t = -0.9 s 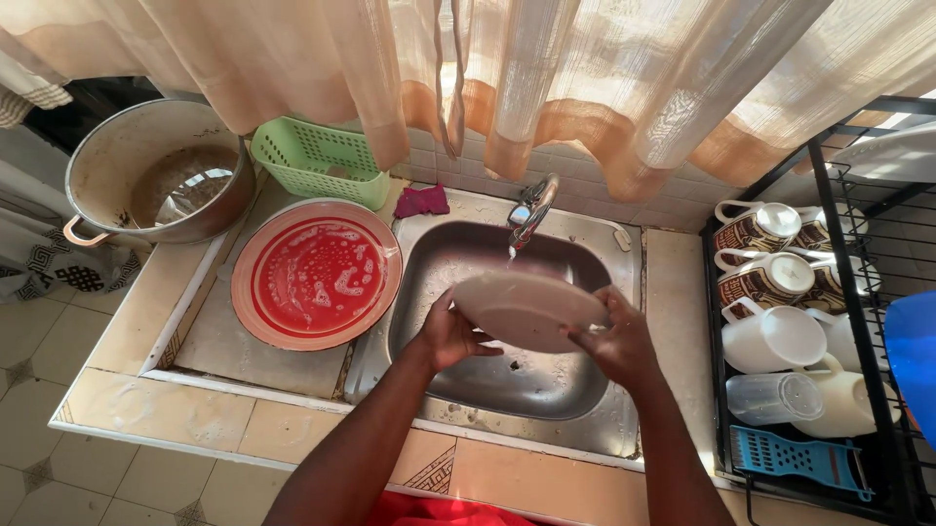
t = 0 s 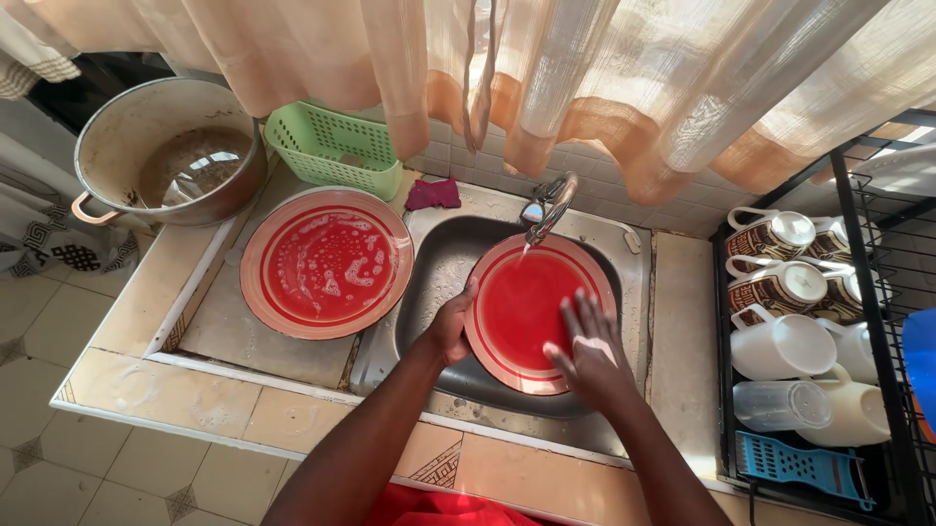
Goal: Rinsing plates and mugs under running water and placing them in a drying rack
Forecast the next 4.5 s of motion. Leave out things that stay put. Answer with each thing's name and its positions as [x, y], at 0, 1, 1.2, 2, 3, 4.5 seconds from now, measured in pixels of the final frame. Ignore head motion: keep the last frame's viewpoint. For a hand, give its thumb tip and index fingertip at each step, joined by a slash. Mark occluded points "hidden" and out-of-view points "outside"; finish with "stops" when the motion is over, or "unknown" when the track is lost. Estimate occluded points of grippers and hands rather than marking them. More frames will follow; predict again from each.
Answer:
red plate with a pale pink rim: [538, 313] [531, 298] [535, 304] [541, 308] [554, 311] outside
left hand: [480, 276]/[508, 281] [459, 268]/[495, 267] [462, 269]/[500, 271] [471, 279]/[515, 283] [481, 283]/[509, 279] [482, 306]/[498, 314]
right hand: [544, 343]/[561, 304] [537, 338]/[566, 305] [518, 282]/[553, 252] [475, 380]/[480, 340] [617, 378]/[648, 336] outside

